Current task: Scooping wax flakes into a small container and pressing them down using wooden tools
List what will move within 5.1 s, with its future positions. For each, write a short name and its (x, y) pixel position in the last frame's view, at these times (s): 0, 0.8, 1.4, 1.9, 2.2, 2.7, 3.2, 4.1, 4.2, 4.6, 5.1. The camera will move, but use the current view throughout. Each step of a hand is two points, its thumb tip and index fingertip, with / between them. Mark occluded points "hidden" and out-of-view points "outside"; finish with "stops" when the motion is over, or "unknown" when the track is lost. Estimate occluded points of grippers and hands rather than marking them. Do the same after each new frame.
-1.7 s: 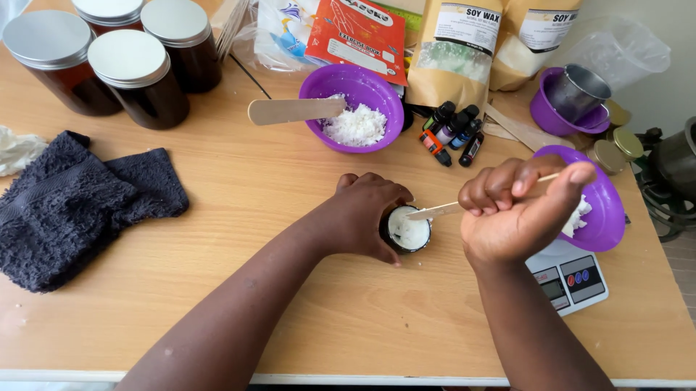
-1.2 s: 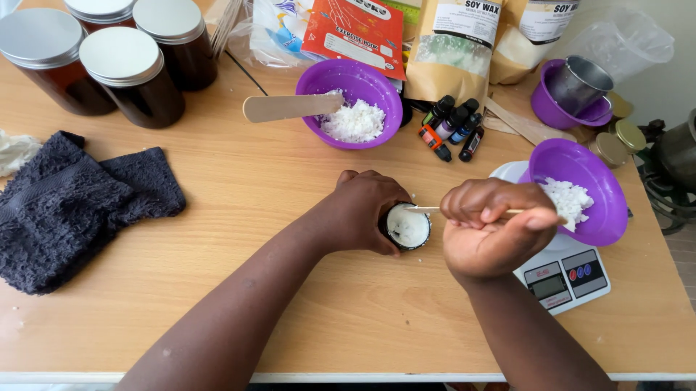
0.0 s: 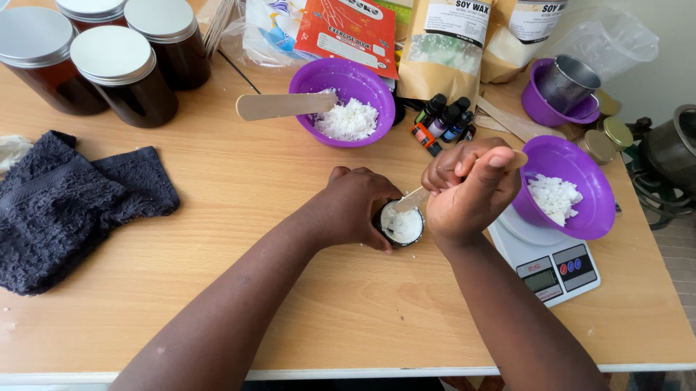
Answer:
flat wooden stick: (457, 181) (450, 165) (448, 167) (474, 194) (473, 202) (456, 198) (454, 178) (463, 177) (469, 182) (473, 207) (455, 198)
right hand: (508, 152)/(463, 170) (505, 113)/(462, 142) (502, 115)/(461, 149) (547, 185)/(491, 197) (543, 205)/(486, 204) (508, 198)/(456, 202) (507, 155)/(458, 173) (539, 135)/(487, 160) (555, 156)/(497, 172) (543, 214)/(481, 215) (508, 199)/(455, 200)

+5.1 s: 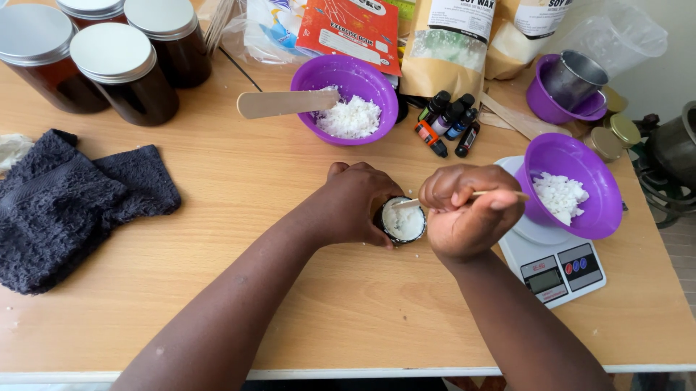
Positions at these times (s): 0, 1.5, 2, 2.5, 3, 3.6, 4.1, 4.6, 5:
flat wooden stick: (459, 199) (479, 199) (480, 201) (475, 209) (462, 186) (453, 166) (448, 165) (475, 196) (475, 207)
right hand: (513, 200)/(459, 200) (557, 203)/(492, 203) (560, 207)/(492, 207) (543, 215)/(481, 216) (522, 179)/(468, 187) (511, 125)/(464, 151) (512, 113)/(467, 146) (554, 185)/(490, 200) (547, 214)/(482, 217)

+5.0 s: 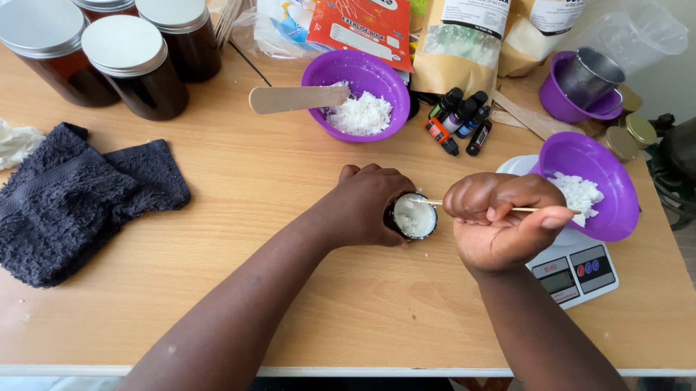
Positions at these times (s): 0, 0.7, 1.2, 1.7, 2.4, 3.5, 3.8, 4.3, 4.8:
flat wooden stick: (489, 206) (483, 199) (461, 173) (462, 154) (484, 177) (469, 182) (459, 165) (467, 151) (474, 165)
right hand: (567, 215)/(496, 217) (545, 203)/(483, 205) (519, 146)/(468, 166) (526, 99)/(479, 131) (574, 148)/(508, 168) (516, 172)/(463, 185) (512, 132)/(463, 156) (525, 93)/(479, 128) (554, 116)/(497, 143)

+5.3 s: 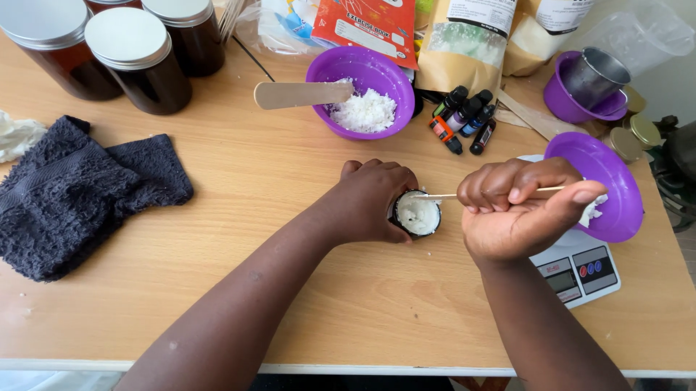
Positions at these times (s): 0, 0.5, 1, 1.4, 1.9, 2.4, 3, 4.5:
flat wooden stick: (500, 192) (492, 206) (468, 167) (459, 157) (479, 184) (519, 193) (508, 193) (482, 146)
right hand: (591, 193)/(519, 196) (557, 219)/(492, 212) (516, 147)/(464, 169) (523, 97)/(478, 130) (561, 155)/(496, 174) (575, 174)/(529, 195) (549, 169)/(511, 201) (517, 93)/(491, 135)

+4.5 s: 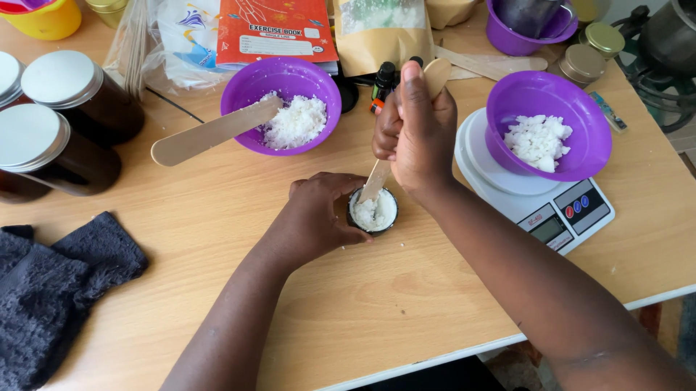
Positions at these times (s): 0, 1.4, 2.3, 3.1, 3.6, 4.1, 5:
small black container of wax: (372, 210) (281, 112) (311, 79) (313, 79) (298, 74) (303, 69) (306, 67)
flat wooden stick: (402, 130) (373, 120) (384, 99) (385, 105) (377, 97) (385, 101) (392, 88)
left hand: (373, 245)/(376, 195) (271, 143)/(267, 88) (273, 89)/(304, 70) (277, 94)/(303, 66) (263, 101)/(284, 51) (274, 88)/(296, 54) (263, 103)/(283, 53)
right hand: (415, 65)/(410, 114) (388, 127)/(379, 116) (411, 102)/(413, 87) (404, 111)/(409, 100) (405, 109)/(408, 96) (399, 110)/(408, 103) (423, 95)/(422, 95)

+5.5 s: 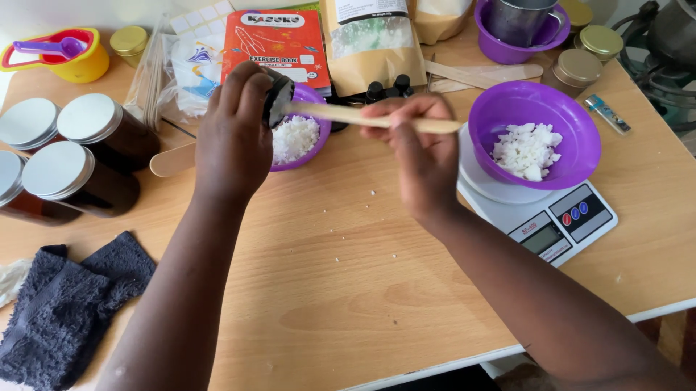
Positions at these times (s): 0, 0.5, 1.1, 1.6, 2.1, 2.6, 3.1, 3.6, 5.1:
small black container of wax: (276, 98) (353, 191) (358, 231) stops
flat wooden stick: (370, 118) (397, 99) (388, 107) (307, 175) (339, 134) (354, 124) (344, 122) (330, 131) (313, 153)
flat wooden stick: (179, 159) (179, 159) (179, 159) (179, 159) (179, 159) (223, 143) (227, 149) (224, 152) (216, 155)
left hand: (249, 127)/(266, 82) (361, 220)/(326, 172) (331, 195)/(316, 157) (187, 164)/(282, 136) (247, 156)/(261, 195) (217, 148)/(221, 151) (222, 152)/(211, 143) (213, 154)/(213, 146) (201, 161)/(201, 153)
right hand: (395, 116)/(401, 117) (432, 88)/(428, 93) (422, 101)/(420, 102) (323, 211)/(326, 207) (344, 152)/(350, 150) (374, 123)/(371, 121) (363, 130)/(357, 124) (344, 142)/(339, 139) (333, 177)/(306, 178)

